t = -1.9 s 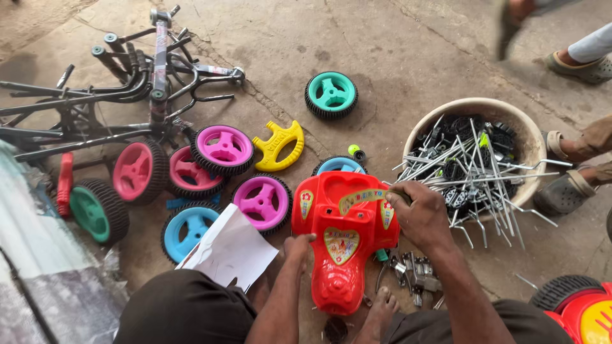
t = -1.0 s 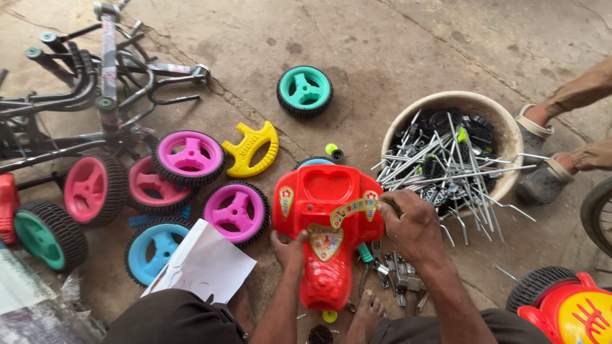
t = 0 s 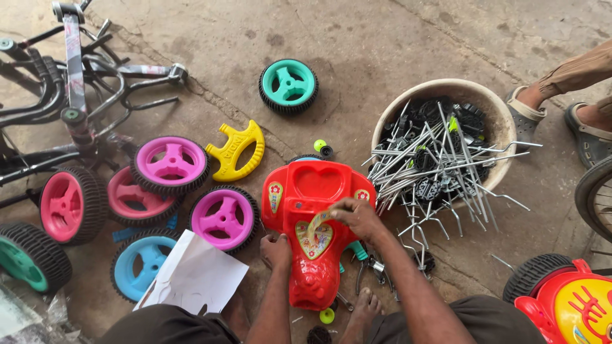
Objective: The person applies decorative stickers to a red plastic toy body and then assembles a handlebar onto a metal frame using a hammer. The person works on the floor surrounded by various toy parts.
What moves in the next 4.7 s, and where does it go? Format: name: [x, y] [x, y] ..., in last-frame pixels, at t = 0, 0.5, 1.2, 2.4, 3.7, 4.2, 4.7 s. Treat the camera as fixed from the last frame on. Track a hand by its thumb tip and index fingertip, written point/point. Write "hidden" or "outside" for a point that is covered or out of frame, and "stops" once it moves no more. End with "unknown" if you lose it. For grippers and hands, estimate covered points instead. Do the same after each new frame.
red plastic toy body: [316, 227] [318, 227] [324, 226] [340, 304] [351, 318] [352, 320] [354, 324]
curved yellow lettered sticker: [318, 221] [321, 215] [315, 190] hidden [361, 279] stops
left hand: [283, 227]/[268, 229] [296, 218]/[271, 222] [281, 210]/[298, 211] [326, 230]/[317, 205] [339, 288]/[327, 285] [339, 282]/[325, 286] [341, 283]/[327, 279]
right hand: [332, 212]/[330, 211] [339, 209]/[338, 210] [336, 190]/[335, 187] [380, 276]/[374, 272] [389, 273]/[389, 275] [382, 273]/[387, 274] [380, 276]/[389, 274]

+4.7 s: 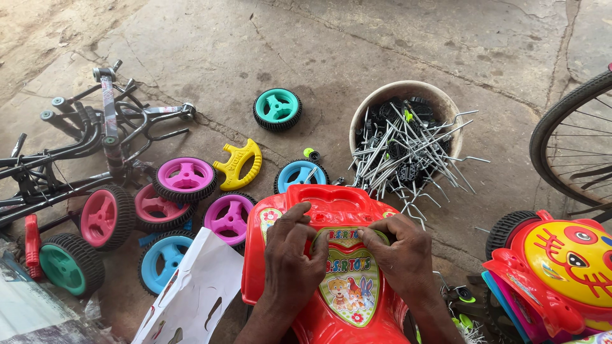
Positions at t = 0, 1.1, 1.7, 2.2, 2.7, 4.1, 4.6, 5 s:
red plastic toy body: [342, 272] [342, 277] [335, 281] [337, 283] [340, 283] [326, 285] [296, 229] [292, 229]
white sticker sheet: [194, 290] [194, 290] [194, 290] [194, 290] [194, 290] [194, 290] [194, 290] [223, 273]
curved yellow lettered sticker: [344, 235] [347, 238] [325, 240] [326, 240] [332, 237] [332, 208] [296, 220] [303, 226]
left hand: [326, 236]/[313, 231] [315, 237]/[309, 216] [314, 262]/[307, 220] [318, 262]/[309, 222] [319, 260]/[303, 222] [300, 214]/[294, 187] [259, 181]/[248, 164] [221, 215]/[207, 199]
right hand: [361, 233]/[369, 233] [377, 236]/[380, 209] [340, 240]/[341, 195] [342, 242]/[339, 199] [331, 226]/[328, 206] [355, 220]/[357, 176] [308, 222]/[304, 197] [320, 208]/[314, 185]

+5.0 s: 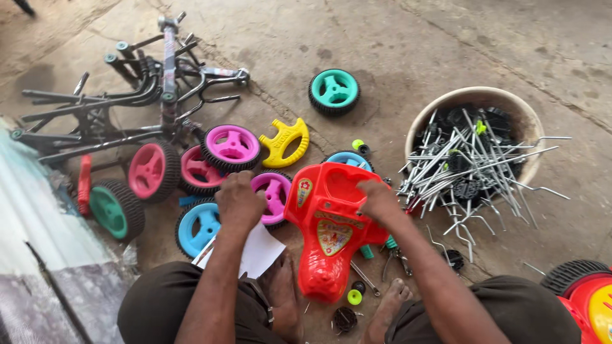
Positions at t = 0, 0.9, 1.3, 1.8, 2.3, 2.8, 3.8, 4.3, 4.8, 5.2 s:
red plastic toy body: [333, 225] [323, 245] stops
white sticker sheet: [253, 250] [181, 202] [342, 132] [413, 156] [349, 156] [378, 169] [395, 169] [393, 169] [391, 171] [371, 181]
curved yellow lettered sticker: [338, 220] [349, 226] [349, 226] hidden hidden hidden hidden hidden hidden hidden
small heart sticker: hidden hidden hidden hidden hidden [293, 217] [309, 219] [305, 218] [306, 217] [316, 230]
left hand: [260, 192]/[250, 173] [239, 170]/[235, 162] [289, 125]/[288, 121] [368, 173]/[355, 146] [352, 173]/[358, 174] [299, 136]/[305, 136] [313, 138]/[309, 135] [311, 137]/[310, 136] [312, 138]/[309, 138] [327, 149]/[325, 151]
right hand: [358, 205]/[356, 180] [395, 197]/[399, 176] [388, 181]/[391, 172] [405, 180]/[413, 183] [356, 194]/[354, 193] [485, 167]/[488, 167] [502, 166]/[507, 166] [506, 166]/[512, 163] [500, 166]/[505, 167] [436, 178]/[451, 160]

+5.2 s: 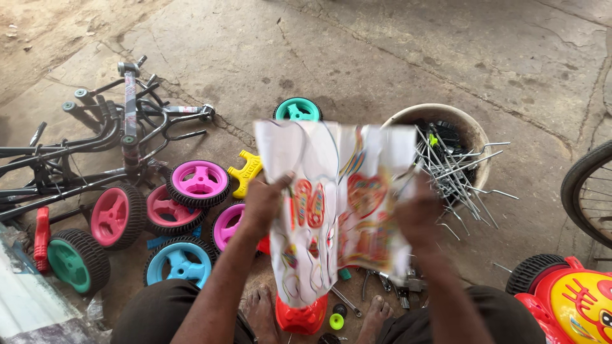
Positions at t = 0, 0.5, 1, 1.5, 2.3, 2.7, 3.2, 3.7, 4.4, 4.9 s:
white sticker sheet: [335, 203] [342, 235] [382, 192] [370, 175] [342, 200] [344, 199] [341, 202] [340, 200] [337, 196] [347, 196]
small heart sticker: [290, 256] [333, 244] [381, 230] [352, 208] hidden hidden hidden hidden [302, 197] [326, 209]
left hand: [291, 175]/[291, 177] [333, 214]/[334, 206] [366, 224]/[355, 221] [339, 203]/[341, 192] [330, 211]/[334, 197] [316, 193]/[313, 180] [304, 190]/[304, 178] [304, 188]/[301, 177] [305, 194]/[306, 181] [329, 205]/[330, 191]
right hand: [398, 191]/[410, 173] [331, 214]/[339, 181] [407, 162]/[421, 145] [394, 158]/[414, 134] [356, 193]/[359, 175] [377, 209]/[373, 191] unknown

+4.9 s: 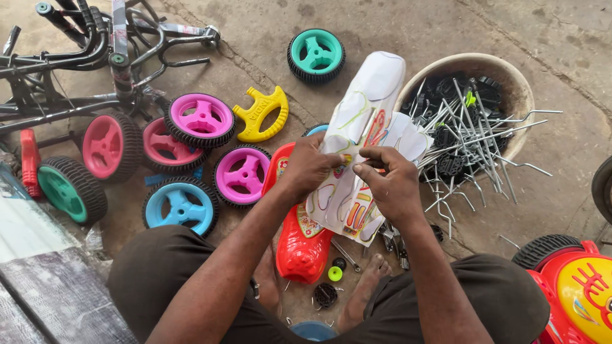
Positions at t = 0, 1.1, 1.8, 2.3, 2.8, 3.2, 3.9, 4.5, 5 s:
red plastic toy body: [301, 229] [301, 229] [301, 229] [301, 229] [301, 229] [301, 229] [301, 229] [316, 207] [316, 209]
white sticker sheet: [365, 153] [356, 155] [364, 156] [362, 161] [363, 158] [355, 144] [367, 190] [407, 226] [407, 226]
small heart sticker: [340, 164] [328, 165] [341, 158] [340, 164] [345, 166] [366, 159] [418, 141] hidden hidden
left hand: [344, 160]/[347, 144] [327, 155]/[331, 146] [330, 153]/[335, 150] [335, 162]/[336, 153] [339, 166]/[341, 155] [306, 139]/[307, 126] [342, 173]/[350, 166] [332, 199]/[327, 187] [319, 197]/[320, 188]
right hand: [359, 170]/[363, 155] [359, 168]/[361, 157] [339, 173]/[343, 156] [340, 173]/[342, 163] [353, 167]/[344, 165] [379, 154]/[373, 152] [441, 149]/[431, 140] [334, 172]/[325, 152] [338, 175]/[325, 154]

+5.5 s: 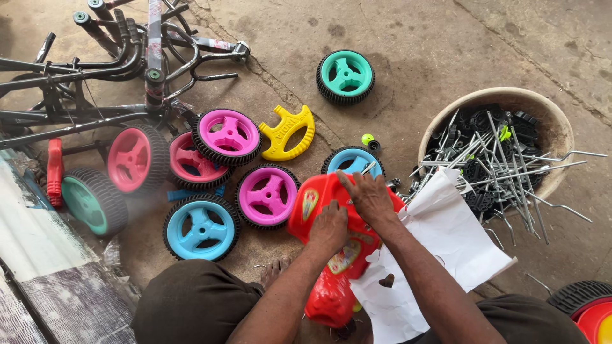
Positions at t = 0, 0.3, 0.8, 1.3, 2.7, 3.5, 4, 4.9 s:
red plastic toy body: [342, 244] [340, 246] [337, 248] [340, 255] [310, 284] stops
white sticker sheet: [430, 256] [430, 256] [430, 256] [430, 256] [389, 231] [348, 215] [346, 207] [344, 197]
curved yellow lettered sticker: hidden [357, 238] [356, 243] [352, 245] [296, 218] hidden hidden hidden
small heart sticker: hidden [353, 204] [355, 208] [357, 212] [302, 191] hidden hidden hidden
left hand: [339, 229]/[340, 219] [336, 232]/[337, 223] [334, 237]/[337, 227] [332, 239]/[336, 225] [366, 203]/[367, 176] [273, 187]/[268, 177] [271, 179]/[264, 171] [270, 165]/[264, 163]
right hand: [361, 193]/[341, 169] [356, 198]/[368, 161] [343, 211]/[361, 181] [366, 200]/[370, 175] [460, 157]/[436, 157] [421, 192]/[431, 189] [431, 197]/[436, 195] [398, 209]/[402, 209]

